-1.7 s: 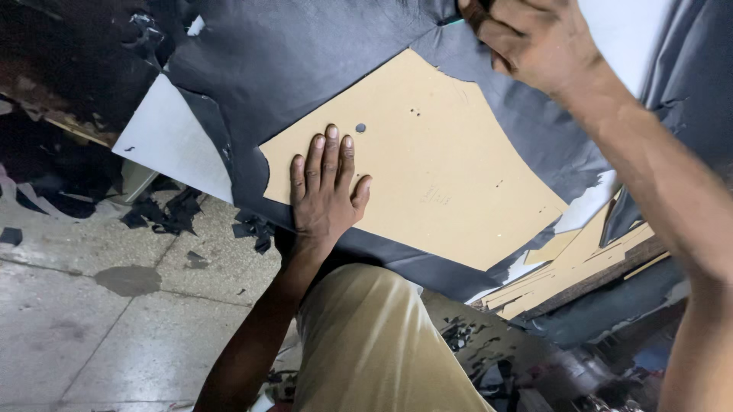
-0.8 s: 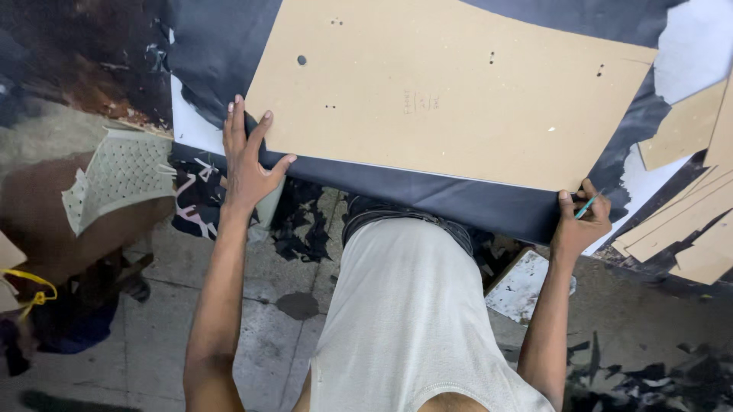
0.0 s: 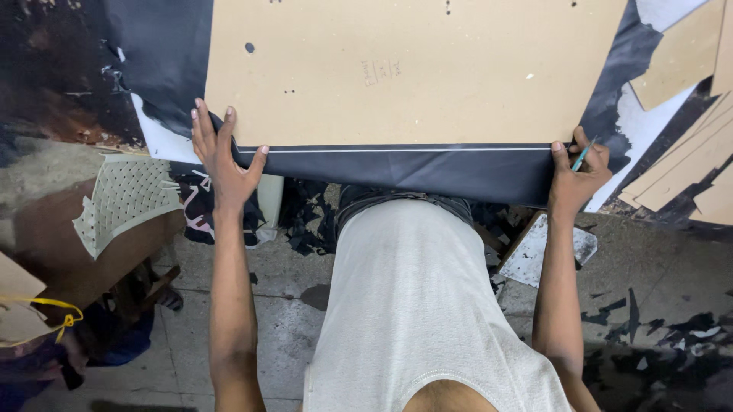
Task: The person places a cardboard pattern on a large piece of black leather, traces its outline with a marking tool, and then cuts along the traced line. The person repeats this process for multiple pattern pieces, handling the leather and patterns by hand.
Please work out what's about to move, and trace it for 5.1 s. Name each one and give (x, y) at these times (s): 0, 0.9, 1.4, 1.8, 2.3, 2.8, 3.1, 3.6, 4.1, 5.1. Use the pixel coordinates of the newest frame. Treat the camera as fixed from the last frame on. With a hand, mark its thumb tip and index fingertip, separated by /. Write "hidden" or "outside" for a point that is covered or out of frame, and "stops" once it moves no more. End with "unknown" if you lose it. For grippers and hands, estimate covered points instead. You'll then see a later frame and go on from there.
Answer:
large tan cardboard pattern: (407, 57) (410, 54) (406, 55) (404, 63) (381, 59) (377, 55) (396, 59) (413, 55) (420, 67) (404, 75)
teal cutting knife: (581, 158) (576, 166) (573, 169) (568, 172) (575, 167) (567, 164) (570, 164) (583, 161) hidden hidden
left hand: (267, 146)/(232, 108) (257, 152)/(222, 115) (244, 160)/(210, 124) (253, 152)/(223, 116) (255, 148)/(225, 109) (256, 148)/(224, 108) (257, 144)/(228, 106) (260, 144)/(228, 108) (251, 125)/(223, 93) (348, 58)/outside
right hand: (554, 148)/(577, 131) (548, 160)/(567, 143) (540, 164)/(560, 150) (545, 161)/(566, 148) (550, 155)/(570, 140) (554, 151)/(559, 147) (553, 154)/(562, 148) (560, 152)/(571, 140) (609, 125)/(600, 108) outside

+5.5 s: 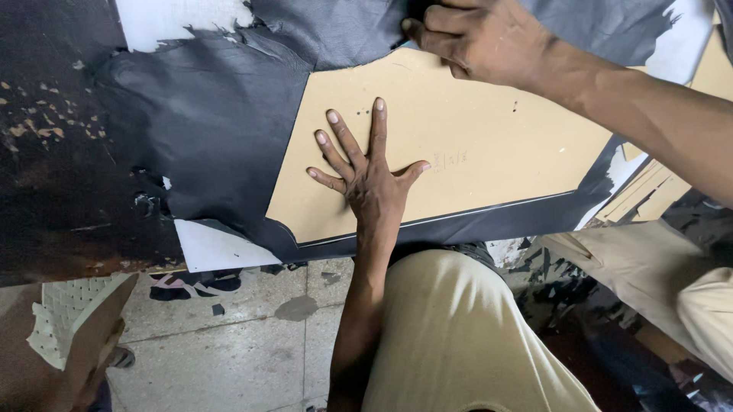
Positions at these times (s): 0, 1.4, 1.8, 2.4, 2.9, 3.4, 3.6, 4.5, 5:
large tan cardboard pattern: (452, 143) (452, 143) (453, 134) (463, 131) (469, 141) (498, 138) (495, 148) (496, 137) (498, 137)
teal cutting knife: hidden hidden (635, 212) (635, 210) (621, 215) (654, 236) (670, 305) (630, 216) (625, 215)
left hand: (431, 166)/(379, 109) (431, 203)/(398, 151) (378, 274)/(351, 255) (370, 268)/(351, 248) (389, 272)/(369, 248) (463, 220)/(444, 164) (459, 218)/(441, 162) (434, 236)/(407, 208) (417, 241)/(386, 213)
right hand: (444, 59)/(415, 31) (703, 149)/(704, 140) (614, 209)/(626, 210) (614, 207)/(628, 199) (606, 207)/(619, 197) (636, 226)/(643, 223) (652, 300)/(658, 294) (618, 209)/(636, 198) (616, 207)/(633, 197)

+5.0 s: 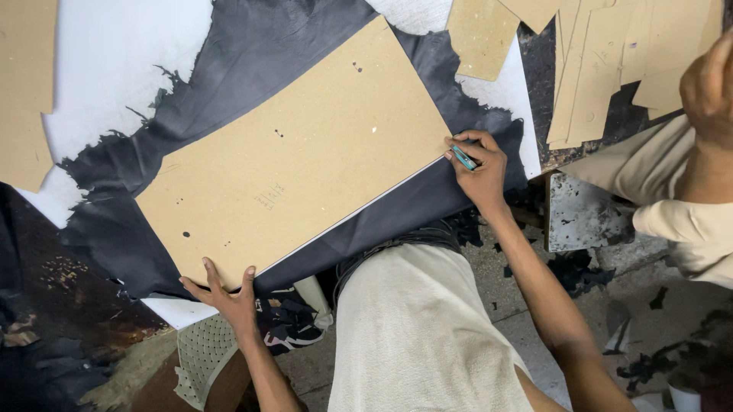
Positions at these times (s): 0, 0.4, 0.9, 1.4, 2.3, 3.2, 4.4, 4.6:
teal cutting knife: (463, 158) (462, 158) (521, 165) (563, 139) (529, 130) (486, 124) (375, 72) (369, 65)
left hand: (255, 269)/(206, 259) (251, 271)/(205, 260) (258, 270)/(207, 262) (264, 267)/(216, 258) (379, 210)/(373, 188) (400, 123)/(380, 84) (400, 122)/(381, 87) (401, 123)/(382, 89)
right hand: (447, 156)/(447, 138) (446, 155)/(447, 138) (509, 155)/(509, 145) (559, 138)/(558, 123) (529, 140)/(534, 128) (481, 116)/(476, 111) (372, 66)/(358, 53) (372, 67)/(358, 54)

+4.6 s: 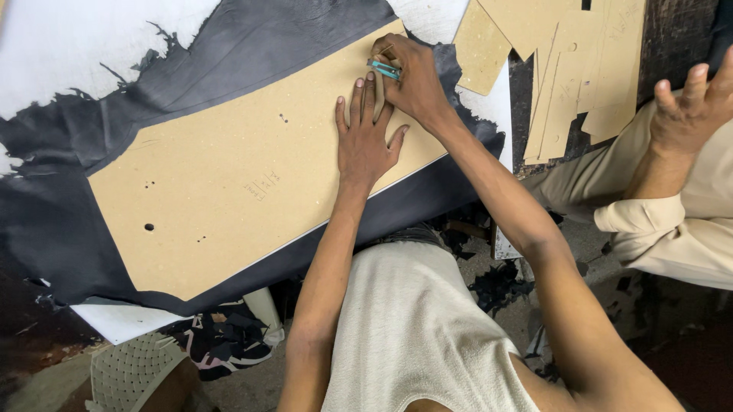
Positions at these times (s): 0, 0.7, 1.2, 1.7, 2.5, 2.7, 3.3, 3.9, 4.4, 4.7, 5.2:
teal cutting knife: (385, 69) (376, 104) (302, 139) (293, 145) (303, 134) (323, 165) (206, 289) (211, 281) (209, 279) (198, 278) (136, 234)
thin marking pen refill: (379, 64) (358, 86) (284, 126) (275, 129) (278, 128) (288, 157) (185, 281) (184, 270) (185, 266) (175, 267) (114, 223)
left hand: (405, 130)/(388, 95) (353, 146)/(348, 129) (322, 160)/(309, 147) (321, 161)/(305, 142) (318, 160)/(308, 147) (260, 209)/(248, 198) (227, 268)/(169, 268) (225, 266)/(167, 262) (225, 265)/(165, 259) stops
right hand: (387, 72)/(376, 57) (368, 93)/(360, 87) (302, 137)/(286, 127) (299, 140)/(277, 129) (295, 129)/(283, 123) (294, 158)/(292, 157) (201, 283)/(185, 280) (216, 277)/(188, 274) (217, 275)/(184, 268) (206, 270)/(173, 266) (141, 227)/(109, 224)

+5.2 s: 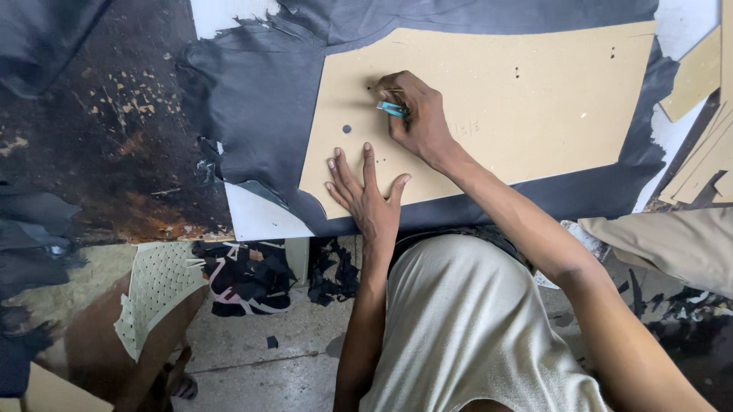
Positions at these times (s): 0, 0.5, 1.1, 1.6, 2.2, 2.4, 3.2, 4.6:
teal cutting knife: (392, 109) (399, 107) (395, 105) (392, 107) (489, 123) (551, 160) (647, 189) (566, 229)
thin marking pen refill: (379, 88) (375, 69) (387, 74) (394, 77) (542, 115) (630, 148) hidden outside
right hand: (397, 104)/(380, 86) (402, 105)/(385, 84) (402, 107)/(385, 84) (399, 109)/(383, 86) (478, 109)/(475, 106) (542, 141)/(538, 144) (636, 187)/(639, 187) (564, 228)/(555, 219)

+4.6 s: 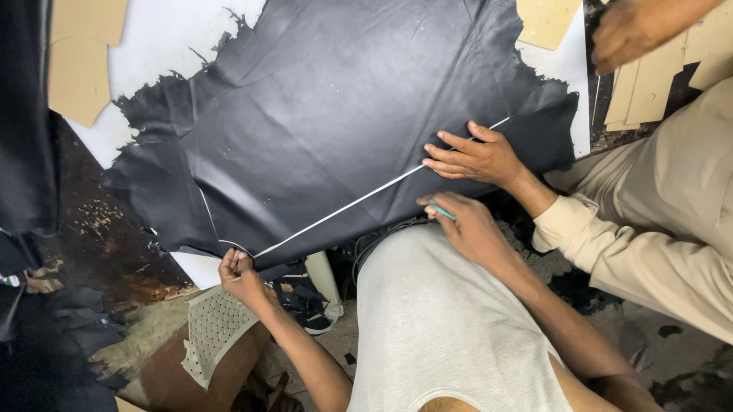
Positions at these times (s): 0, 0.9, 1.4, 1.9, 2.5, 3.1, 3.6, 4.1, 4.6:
teal cutting knife: (441, 211) (421, 217) (422, 208) (437, 108) (461, 194) stops
left hand: (242, 252)/(231, 247) (239, 238)/(218, 235) (235, 242)/(220, 241) (232, 234)/(218, 234) (232, 219)/(218, 219) stops
right hand: (436, 211)/(427, 203) (417, 220)/(414, 213) (410, 221)/(422, 214) (409, 123)/(456, 44) (447, 200)/(461, 199) (443, 205)/(459, 206) stops

